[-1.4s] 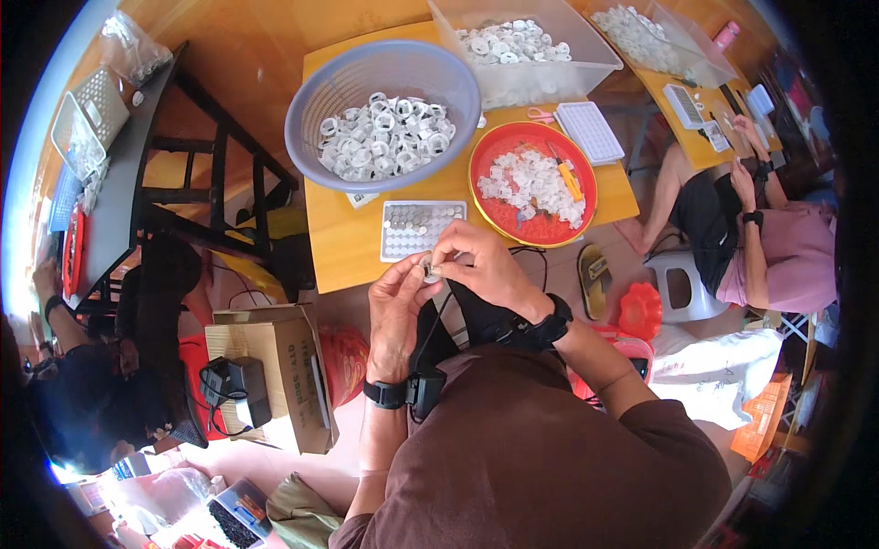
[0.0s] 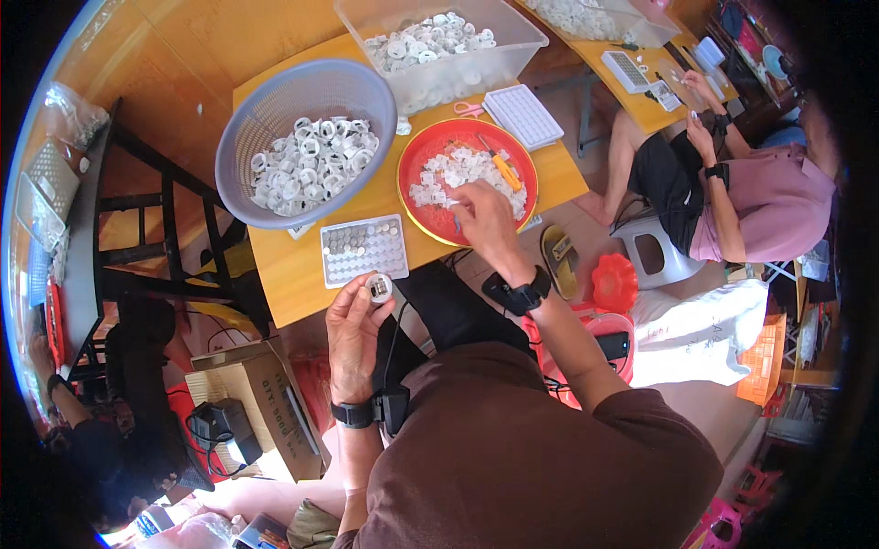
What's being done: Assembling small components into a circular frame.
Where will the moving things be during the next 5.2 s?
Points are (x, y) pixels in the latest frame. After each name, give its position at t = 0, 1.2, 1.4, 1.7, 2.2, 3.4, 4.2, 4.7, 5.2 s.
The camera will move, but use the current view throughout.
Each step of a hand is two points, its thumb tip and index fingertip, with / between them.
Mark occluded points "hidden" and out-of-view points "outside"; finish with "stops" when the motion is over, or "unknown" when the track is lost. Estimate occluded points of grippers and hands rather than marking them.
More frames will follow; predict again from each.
white circular frame: (379, 287) (387, 293) (391, 294) (391, 295) (392, 294) (393, 308) (400, 312) (384, 306) (387, 313)
small white plastic cover: hidden (457, 209) (449, 208) (445, 207) (431, 241) (408, 276) (404, 289) (391, 293) (385, 310)
left hand: (363, 291)/(369, 274) (371, 296)/(378, 281) (372, 297)/(382, 282) (372, 296)/(383, 282) (370, 296)/(385, 282) (374, 308)/(388, 290) (391, 310)/(401, 296) (361, 307)/(378, 290) (371, 306)/(384, 289)
right hand: (452, 207)/(453, 201) (460, 205)/(455, 201) (455, 211)/(450, 205) (451, 213)/(444, 208) (438, 240)/(426, 233) (413, 272)/(407, 269) (409, 282)/(404, 282) (400, 285)/(391, 282) (397, 306)/(379, 299)

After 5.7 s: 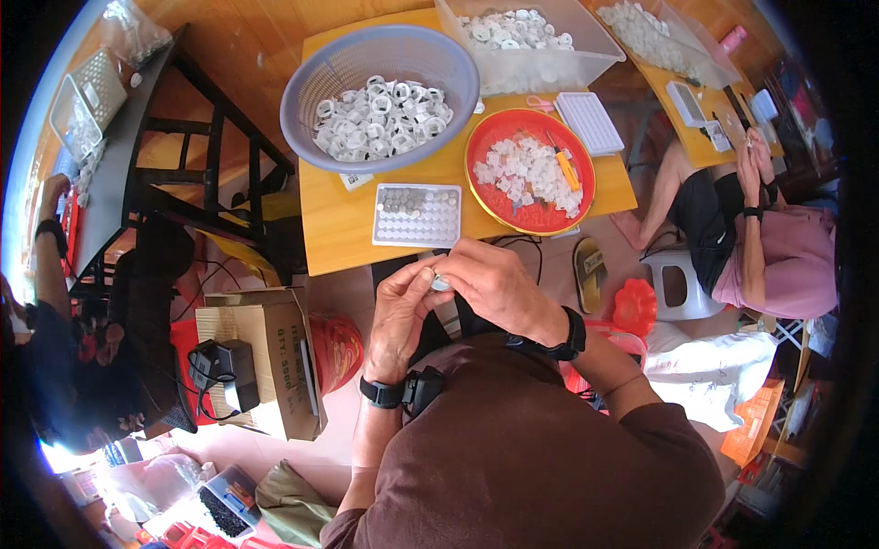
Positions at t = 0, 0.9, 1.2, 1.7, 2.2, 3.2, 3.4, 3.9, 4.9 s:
white circular frame: (439, 281) (447, 269) (439, 272) (436, 275) (442, 260) (442, 264) (443, 259) (428, 251) hidden
left hand: (426, 272)/(439, 258) (435, 267)/(441, 255) (437, 273)/(439, 258) (439, 274)/(439, 260) (433, 267)/(431, 250) (437, 275)/(435, 252) (436, 270)/(432, 245) (422, 259)/(422, 242) (378, 245)/(366, 221)
right hand: (452, 275)/(440, 267) (454, 266)/(455, 260) (449, 269)/(450, 266) (438, 274)/(447, 272) (449, 268)/(446, 249) (455, 266)/(450, 255) (455, 264)/(453, 251) (444, 254)/(443, 243) (448, 259)/(442, 231)

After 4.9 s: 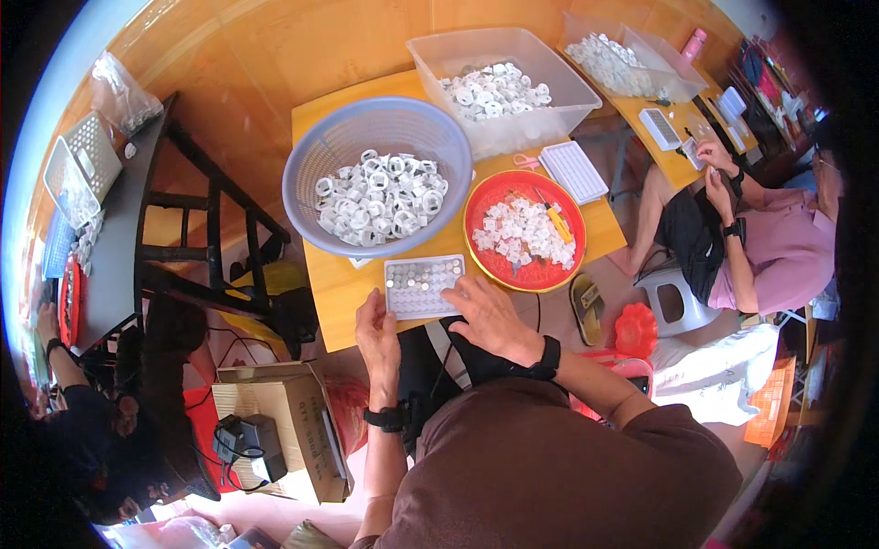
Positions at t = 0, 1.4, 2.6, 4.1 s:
left hand: (389, 315)/(374, 292) (411, 324)/(383, 297) (404, 314)/(393, 290) (387, 320)/(378, 302)
right hand: (458, 322)/(450, 297) (430, 321)/(421, 281) (438, 327)/(440, 284) (427, 180)/(422, 182)

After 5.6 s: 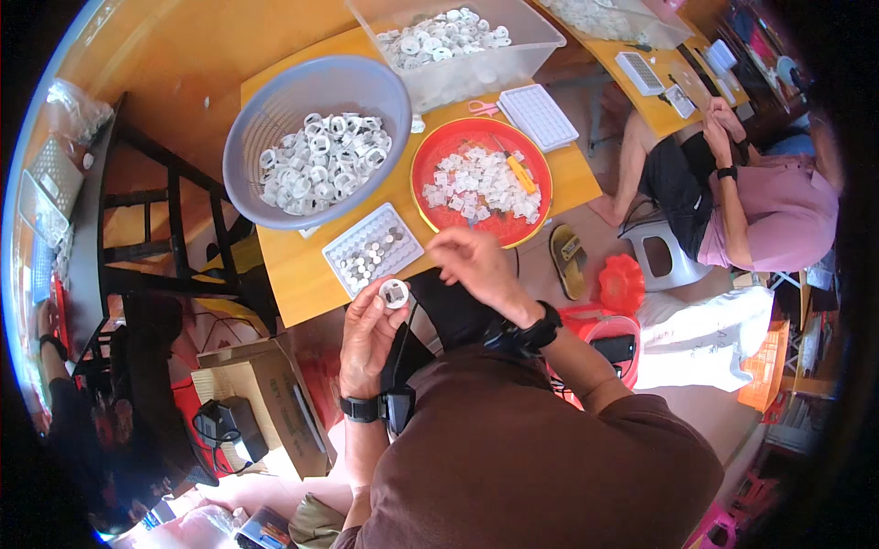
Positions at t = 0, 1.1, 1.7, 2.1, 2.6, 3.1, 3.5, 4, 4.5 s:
white circular frame: (394, 292) (355, 306) (363, 308) (371, 308) (363, 308) (360, 308) (365, 306) (371, 309) (373, 304)
left hand: (376, 298)/(385, 276) (335, 315)/(346, 292) (352, 316)/(356, 291) (362, 315)/(362, 291) (349, 317)/(353, 293) (345, 317)/(350, 292) (353, 312)/(356, 288) (359, 309)/(363, 289) (364, 301)/(366, 284)
right hand: (434, 252)/(430, 251) (413, 229)/(412, 231) (373, 306)/(372, 303) (382, 305)/(380, 305) (406, 216)/(405, 216) (397, 226)/(393, 222) (372, 294)/(365, 293) (383, 308)/(370, 305) (386, 307)/(370, 302)

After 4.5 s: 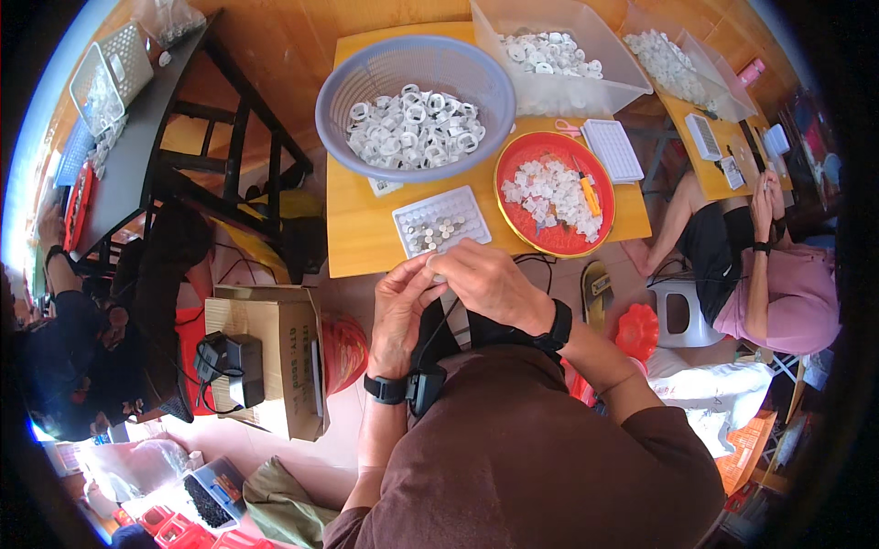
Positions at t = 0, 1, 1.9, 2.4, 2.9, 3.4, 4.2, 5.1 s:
white circular frame: (437, 274) (447, 276) (446, 271) (450, 267) (450, 266) (458, 271) (454, 262) (470, 230)
left hand: (426, 270)/(431, 254) (433, 274)/(441, 257) (431, 273)/(437, 254) (436, 272)/(443, 252) (440, 281)/(441, 254) (447, 290)/(453, 265) (433, 268)/(447, 248) (440, 222)/(464, 208)
right hand: (450, 280)/(440, 269) (455, 271)/(455, 267) (449, 277)/(452, 262) (453, 270)/(456, 254) (461, 267)/(459, 257) (466, 274)/(465, 264) (465, 267)/(468, 255) (594, 188)/(596, 171)

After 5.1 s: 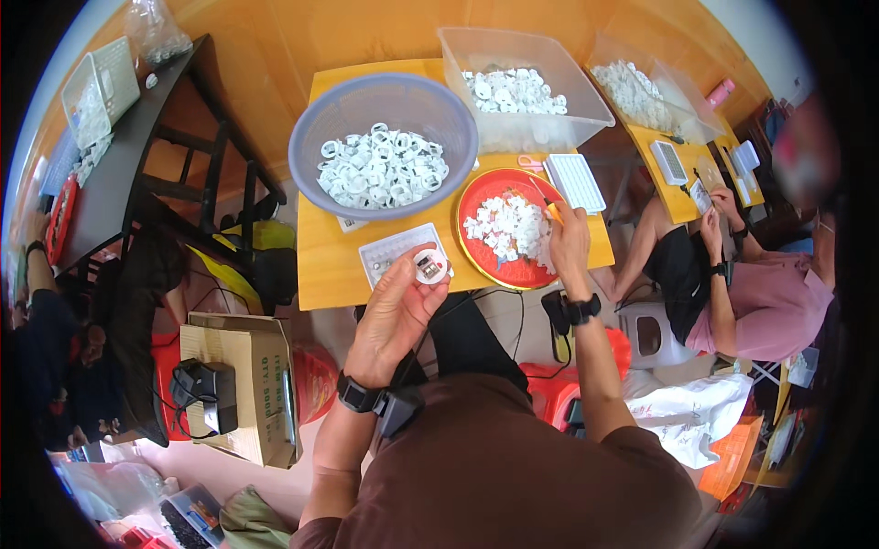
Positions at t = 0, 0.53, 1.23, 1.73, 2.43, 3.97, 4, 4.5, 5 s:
white circular frame: (430, 266) (464, 232) (484, 223) (486, 225) (490, 228) (493, 241) (493, 241) (494, 243) (491, 248)
yellow-handled screwdriver: (552, 210) (557, 248) (582, 240) (579, 242) (583, 256) (588, 272) (588, 272) (586, 271) (566, 271)
left hand: (401, 260)/(425, 246) (437, 220)/(466, 212) (457, 203)/(484, 205) (464, 207)/(485, 210) (469, 211)/(490, 211) (469, 217)/(495, 224) (470, 217)/(496, 224) (473, 220)/(495, 230) (475, 225)/(492, 231)
right hand: (555, 221)/(557, 204) (567, 258)/(560, 227) (589, 255)/(582, 227) (585, 263)/(576, 234) (581, 278)/(570, 248) (587, 292)/(579, 267) (588, 292)/(579, 268) (585, 294)/(577, 272) (579, 297)/(564, 265)

